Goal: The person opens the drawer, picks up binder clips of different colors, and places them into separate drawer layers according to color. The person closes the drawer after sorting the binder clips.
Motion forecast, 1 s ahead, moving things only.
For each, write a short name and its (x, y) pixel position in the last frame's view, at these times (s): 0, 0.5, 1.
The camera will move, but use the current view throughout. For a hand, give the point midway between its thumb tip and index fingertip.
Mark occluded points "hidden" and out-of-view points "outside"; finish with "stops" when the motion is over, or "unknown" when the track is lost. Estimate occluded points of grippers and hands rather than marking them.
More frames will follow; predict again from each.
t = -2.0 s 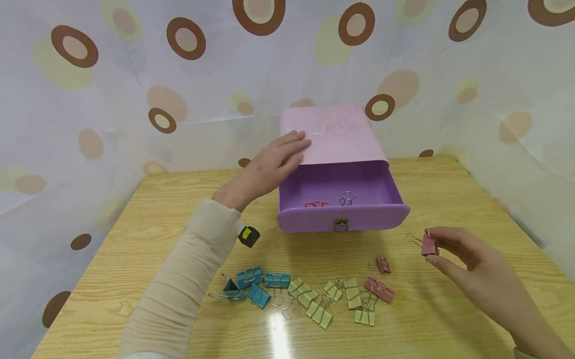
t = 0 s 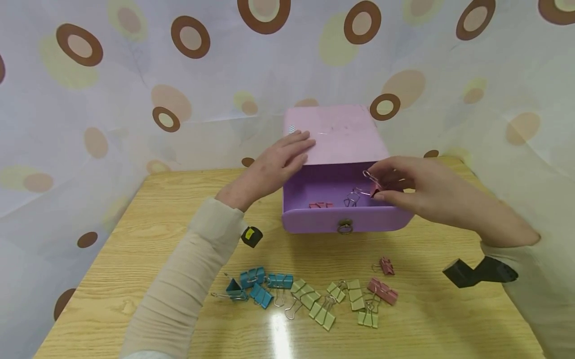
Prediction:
pink binder clip: (376, 188) (380, 200) (382, 201)
right hand: (375, 189) (379, 188) (435, 188)

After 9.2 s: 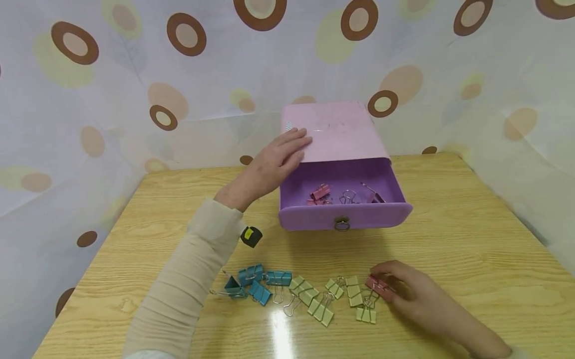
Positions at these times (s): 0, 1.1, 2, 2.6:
large pink binder clip: hidden (387, 272) (438, 212) (401, 176)

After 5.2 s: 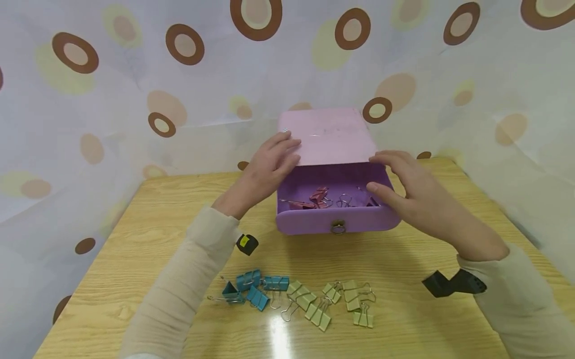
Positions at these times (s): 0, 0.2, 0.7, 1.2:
left hand: (306, 152) (303, 156) (306, 186) (301, 181)
right hand: (371, 174) (372, 180) (374, 189) (373, 186)

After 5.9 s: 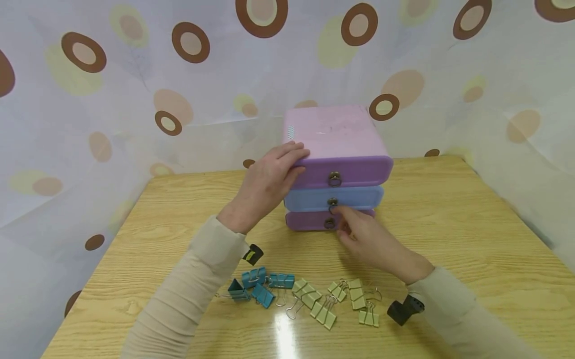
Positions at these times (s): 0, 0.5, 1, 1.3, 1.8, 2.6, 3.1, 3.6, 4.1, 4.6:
blue plastic drawer: (333, 198) (335, 203) (335, 210) (336, 216) (337, 220) stops
right hand: (340, 219) (342, 225) (342, 239) (343, 247) (345, 254) (355, 253) (361, 269) (356, 287) (358, 292) (356, 288)

